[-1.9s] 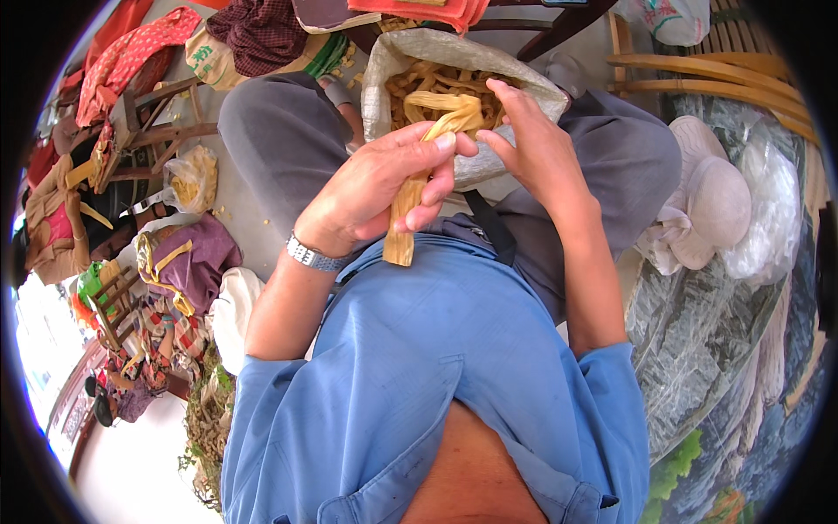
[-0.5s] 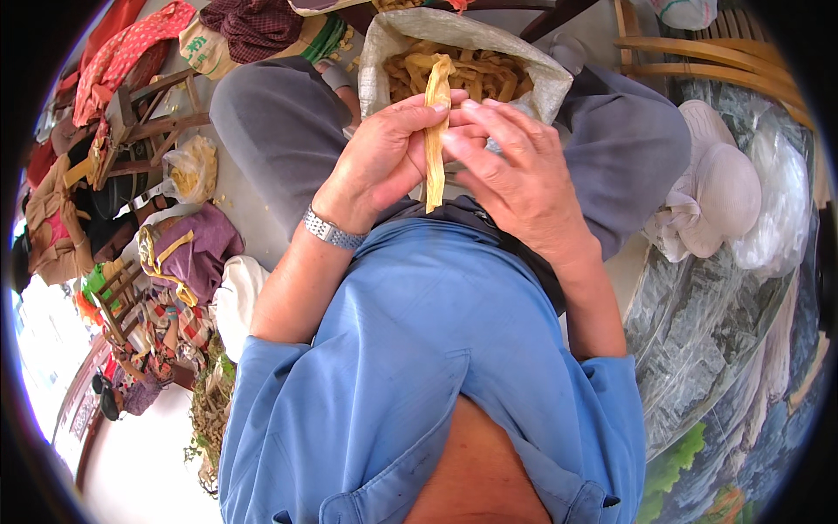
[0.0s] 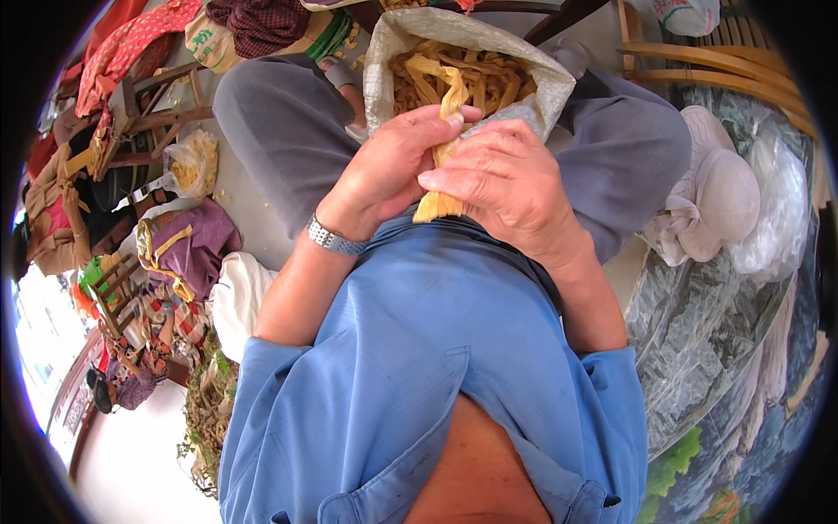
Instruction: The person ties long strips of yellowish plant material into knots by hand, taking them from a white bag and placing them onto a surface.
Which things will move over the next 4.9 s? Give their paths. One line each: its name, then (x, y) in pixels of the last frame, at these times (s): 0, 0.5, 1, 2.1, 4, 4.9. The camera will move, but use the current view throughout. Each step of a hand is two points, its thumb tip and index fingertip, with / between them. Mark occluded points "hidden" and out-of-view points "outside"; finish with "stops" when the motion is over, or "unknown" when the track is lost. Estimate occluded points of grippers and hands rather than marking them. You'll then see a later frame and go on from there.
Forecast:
long yellowish strip: (449, 111) (464, 117) (458, 169) (477, 141) (448, 146) (464, 191)
left hand: (458, 117)/(481, 118) (455, 174)/(460, 177) (446, 159)/(458, 143) (459, 132)/(447, 133) (435, 120)/(435, 142) (450, 172)/(465, 151)
right hand: (440, 199)/(435, 181) (466, 129)/(473, 130) (469, 145)/(459, 174) (499, 118)/(483, 143) (453, 149)/(450, 155) (462, 166)/(468, 162)

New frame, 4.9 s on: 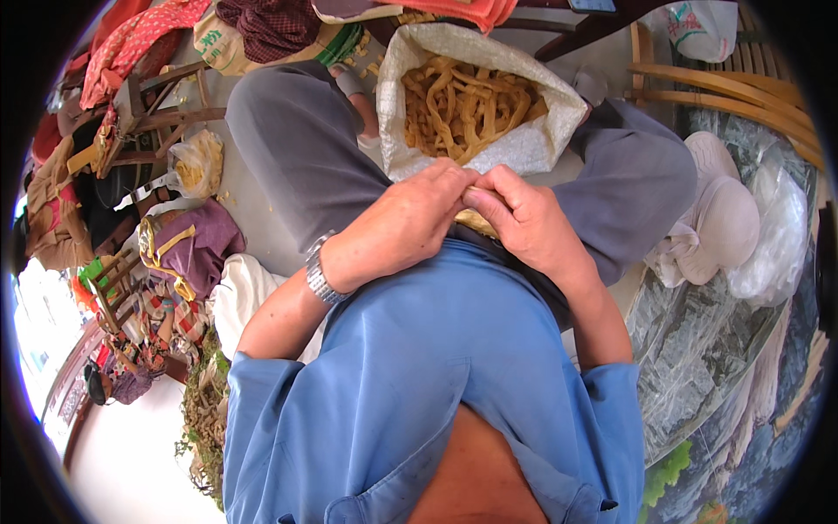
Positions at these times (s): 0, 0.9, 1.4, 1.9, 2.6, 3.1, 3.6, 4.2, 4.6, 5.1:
long yellowish strip: (474, 220) (518, 219) (496, 140) (497, 157) (510, 235) (524, 216) (497, 178) (482, 213) (487, 215) (455, 211)
short knotted yellowish strip piece: hidden (331, 165) (428, 42) (460, 72) (465, 227) (456, 214) (455, 174) (442, 158) (432, 147) (443, 141)
left hand: (461, 202)/(476, 181) (322, 168)/(328, 183) (411, 26)/(458, 31) (453, 87)/(463, 61) (459, 251)/(465, 235) (468, 242)/(481, 236) (457, 190)/(471, 152) (459, 247)/(461, 230) (422, 102)/(480, 111) (448, 146)/(484, 132)
right hand: (473, 197)/(478, 191) (580, 199)/(586, 194) (524, 73)/(514, 82) (483, 73)/(490, 89) (474, 243)/(501, 244) (472, 226)/(492, 229) (473, 184)/(492, 173) (458, 264)/(480, 253) (485, 178)/(484, 166) (471, 159)/(453, 168)

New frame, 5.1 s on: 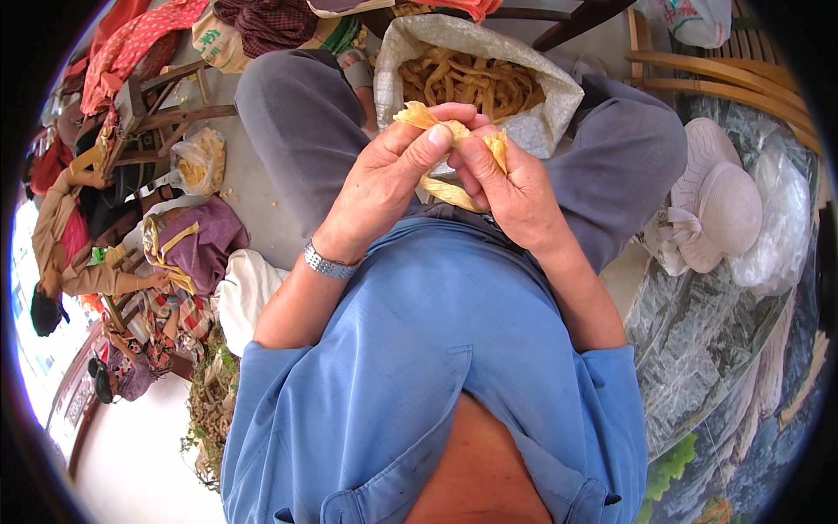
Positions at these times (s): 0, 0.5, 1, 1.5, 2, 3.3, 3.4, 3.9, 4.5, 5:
long yellowish strip: (452, 195) (442, 191) (441, 202) (502, 150) (473, 169) (430, 209) (430, 214) (439, 210) (430, 208) (444, 218)
short knotted yellowish strip piece: (439, 126) (438, 116) (455, 116) (455, 130) (445, 148) hidden hidden hidden hidden (412, 196)
left hand: (442, 129)/(479, 116) (451, 128)/(453, 133) (443, 138)/(444, 112) (445, 151)/(447, 121) (436, 151)/(451, 133) (409, 235)/(407, 216) (410, 236)/(408, 216) (421, 241)/(421, 206) (409, 233)/(417, 206) (418, 233)/(412, 229)
right hand: (466, 142)/(449, 153) (463, 142)/(450, 170) (478, 127)/(452, 175) (467, 153)/(476, 126) (473, 167)/(462, 129) (400, 216)/(420, 205) (403, 221)/(414, 205) (411, 222)/(428, 229) (405, 214)/(422, 225) (417, 223)/(450, 220)

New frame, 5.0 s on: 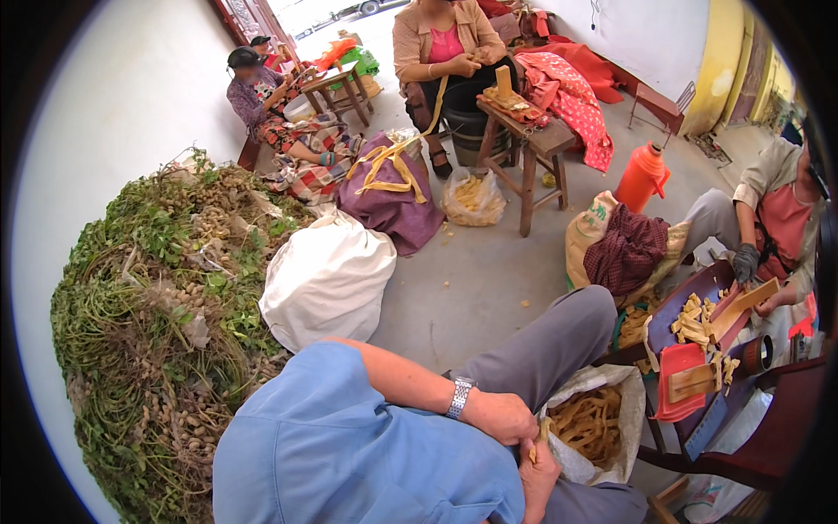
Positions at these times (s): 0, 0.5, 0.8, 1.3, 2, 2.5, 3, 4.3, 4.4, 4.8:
long yellowish strip: (533, 455) (530, 460) (527, 463) (522, 465) (527, 496) (536, 456) (538, 457) (591, 468) (588, 460) (604, 447)
short knotted yellowish strip piece: (543, 430) (548, 438) (545, 439) (542, 442) (542, 436) (598, 406) (609, 414) hidden hidden hidden
left hand: (519, 443)/(519, 437) (521, 448)/(521, 441) (518, 446)/(518, 436) (514, 452)/(518, 441) (540, 438)/(530, 438) (594, 420)/(587, 422) (601, 431)/(614, 396) (535, 469)/(548, 467) (530, 469)/(551, 464) (562, 466)/(574, 462)
right hand: (523, 439)/(530, 458) (529, 448)/(535, 467) (522, 449)/(527, 466) (514, 452)/(519, 465) (508, 488)/(521, 466) (509, 491)/(528, 486) (525, 474)/(534, 471) (533, 449)/(554, 439) (532, 448)/(560, 431) (544, 444)/(585, 429)

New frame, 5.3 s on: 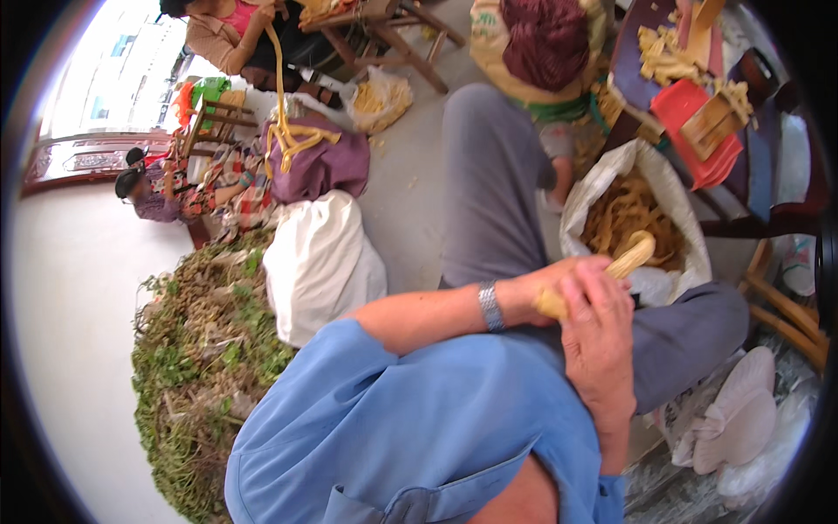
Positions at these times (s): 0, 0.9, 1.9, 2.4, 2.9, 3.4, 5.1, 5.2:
long yellowish strip: (628, 258) (623, 244) (591, 260) (592, 287) (590, 295) (613, 285) (578, 282) (582, 276)
left hand: (609, 284)/(615, 287) (611, 259)/(620, 269) (574, 279)/(581, 259) (586, 284)/(600, 266) (577, 282)/(587, 268) (599, 277)/(603, 262) (565, 249)/(568, 224) (575, 277)/(582, 251)
right hand: (567, 318)/(568, 280) (577, 297)/(590, 264) (602, 261)/(594, 266) (606, 275)/(591, 273) (582, 303)/(595, 284) (623, 300)/(609, 286) (583, 297)/(587, 282) (583, 295)/(587, 279)

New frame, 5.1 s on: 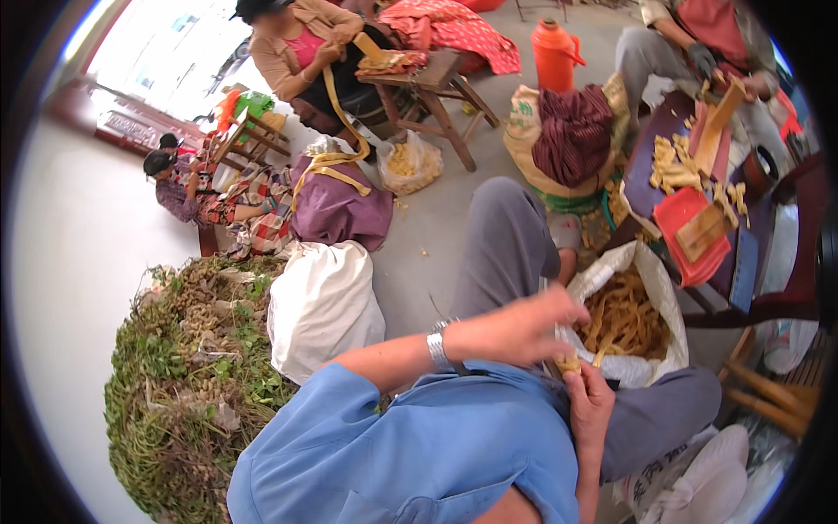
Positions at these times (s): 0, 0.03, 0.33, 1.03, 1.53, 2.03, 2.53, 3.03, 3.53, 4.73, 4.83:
long yellowish strip: (568, 364) (573, 359) (582, 365) (603, 382) (615, 385) (614, 390) (610, 385) (603, 384) (601, 365) (606, 386) (604, 386)
left hand: (562, 334)/(568, 314) (567, 359)/(577, 338) (572, 384)/(582, 369) (551, 425)/(545, 410) (572, 420)/(560, 405) (561, 421)/(555, 403) (560, 400)/(551, 378) (533, 402)/(519, 385) (554, 386)/(548, 373) (553, 406)/(542, 392) (556, 405)/(543, 390)
right hand: (571, 377)/(577, 365) (571, 376)/(577, 362) (574, 372)/(575, 366) (556, 419)/(568, 428) (573, 412)/(579, 408) (571, 420)/(577, 419) (578, 402)/(587, 410) (573, 407)/(577, 412) (563, 379)/(571, 381) (559, 403)/(568, 399) (560, 403)/(569, 401)

